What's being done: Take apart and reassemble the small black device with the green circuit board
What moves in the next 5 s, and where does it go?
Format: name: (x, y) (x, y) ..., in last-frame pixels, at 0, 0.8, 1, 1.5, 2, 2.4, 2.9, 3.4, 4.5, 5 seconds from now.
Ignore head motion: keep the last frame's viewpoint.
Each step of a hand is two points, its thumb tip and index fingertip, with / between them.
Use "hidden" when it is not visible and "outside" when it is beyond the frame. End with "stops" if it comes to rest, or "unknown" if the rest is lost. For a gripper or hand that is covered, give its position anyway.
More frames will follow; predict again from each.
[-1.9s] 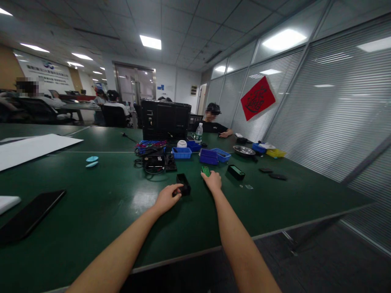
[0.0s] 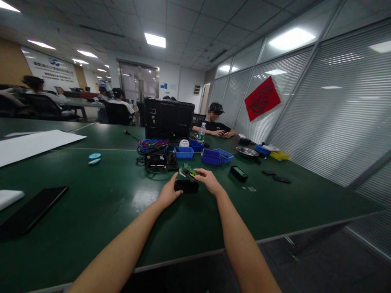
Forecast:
small black device casing: (187, 186) (188, 187) (189, 187) (187, 187) (199, 177) (201, 176) (195, 177) (197, 178) (196, 180) (173, 179)
green circuit board: (189, 173) (187, 182) (187, 182) (187, 183) (200, 174) (201, 172) hidden hidden hidden hidden
right hand: (195, 177)/(193, 170) (193, 186)/(190, 178) (193, 187)/(189, 179) (192, 189)/(189, 179) (199, 180)/(204, 175) (205, 174)/(207, 175) (197, 183)/(200, 176) (198, 181)/(201, 178) (199, 175)/(198, 172) (182, 183)/(180, 183)

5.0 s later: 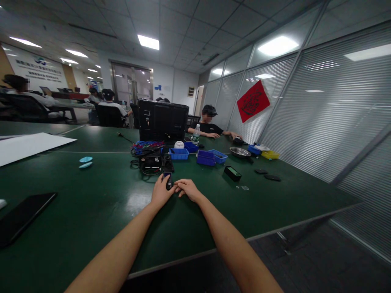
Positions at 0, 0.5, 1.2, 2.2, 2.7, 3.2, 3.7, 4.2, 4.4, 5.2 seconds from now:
small black device casing: (168, 181) (167, 181) (138, 186) (91, 183) (103, 182) (122, 182) (136, 182) (148, 182) (159, 181) (187, 175)
left hand: (173, 187)/(169, 175) (170, 188)/(169, 176) (139, 192)/(138, 180) (105, 182)/(83, 179) (108, 183)/(93, 178) (125, 184)/(115, 178) (139, 184)/(129, 178) (151, 186)/(146, 180) (157, 186)/(156, 180) (162, 193)/(166, 188)
right hand: (178, 185)/(175, 185) (192, 183)/(189, 183) (196, 182)/(192, 182) (194, 182)/(190, 183) (194, 182)/(190, 183) (192, 182)/(188, 184) (180, 187)/(176, 189) (162, 186)/(159, 181) (161, 183)/(163, 177) (188, 181)/(192, 172)

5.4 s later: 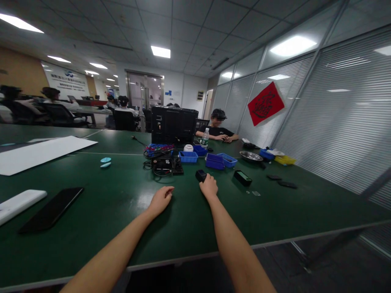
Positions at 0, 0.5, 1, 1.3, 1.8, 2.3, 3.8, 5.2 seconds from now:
small black device casing: (202, 177) (204, 176) (204, 175) (205, 173) (205, 174) (205, 174) (218, 182) (197, 194)
black smartphone: (53, 209) (53, 209) (56, 207) (59, 205) (75, 196) (83, 189) (65, 206) (65, 206)
left hand: (170, 194)/(174, 189) (90, 200)/(77, 196) (75, 198)/(56, 200) (78, 195)/(58, 197) (91, 191)/(74, 180) (95, 188)/(77, 175) (168, 189)/(169, 179) (193, 202)/(197, 188)
right hand: (202, 182)/(208, 175) (204, 181)/(209, 175) (204, 180)/(210, 174) (206, 179)/(211, 174) (205, 179)/(211, 174) (205, 179)/(210, 174) (215, 176)/(222, 177) (206, 177)/(209, 172)

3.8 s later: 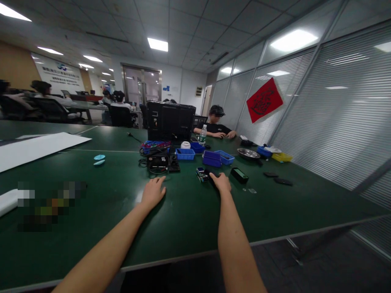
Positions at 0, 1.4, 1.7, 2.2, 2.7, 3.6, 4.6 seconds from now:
small black device casing: (215, 180) (193, 192) (185, 191) (183, 188) (183, 189) (183, 187) (184, 186)
green circuit board: (202, 174) (203, 173) (205, 173) (209, 173) (205, 173) (196, 169) (185, 182)
left hand: (164, 187)/(165, 177) (190, 200)/(194, 186) (181, 187)/(183, 186) (179, 195)/(177, 178) stops
right hand: (212, 173)/(220, 175) (203, 175)/(207, 170) (205, 175)/(205, 174) (206, 176)/(210, 173) (204, 177)/(210, 172) (200, 173)/(201, 168) (191, 186)/(188, 179)

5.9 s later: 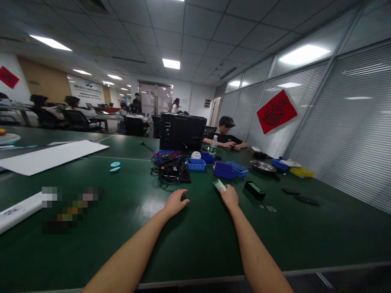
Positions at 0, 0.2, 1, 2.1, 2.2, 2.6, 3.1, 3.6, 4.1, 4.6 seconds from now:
small black device casing: (220, 189) (213, 188) (207, 189) (197, 190) (196, 190) (186, 191) (184, 191) (171, 193) (136, 189) (129, 186)
left hand: (187, 201)/(187, 191) (187, 201)/(187, 192) (187, 201)/(188, 192) (189, 199)/(186, 188) (189, 198)/(185, 185) (189, 200)/(188, 186) (186, 199)/(188, 187) (171, 201)/(173, 189) (141, 193)/(139, 185) (135, 190)/(127, 183)
right hand: (220, 188)/(224, 187) (214, 193)/(217, 186) (206, 195)/(210, 187) unknown

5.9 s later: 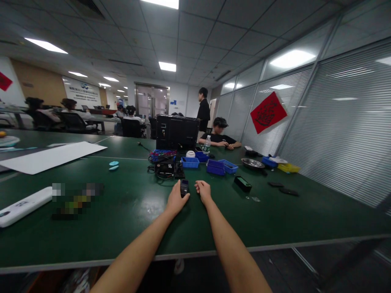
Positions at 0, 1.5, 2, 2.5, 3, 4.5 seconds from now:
small black device casing: (184, 188) (202, 184) (206, 185) (209, 183) (210, 184) (215, 183)
left hand: (187, 194)/(180, 180) (189, 197)/(191, 193) stops
right hand: (198, 182)/(196, 182) (201, 185)/(207, 182) (209, 182)/(211, 185) (205, 186)/(214, 181) (209, 185)/(214, 184) (214, 187)/(220, 185)

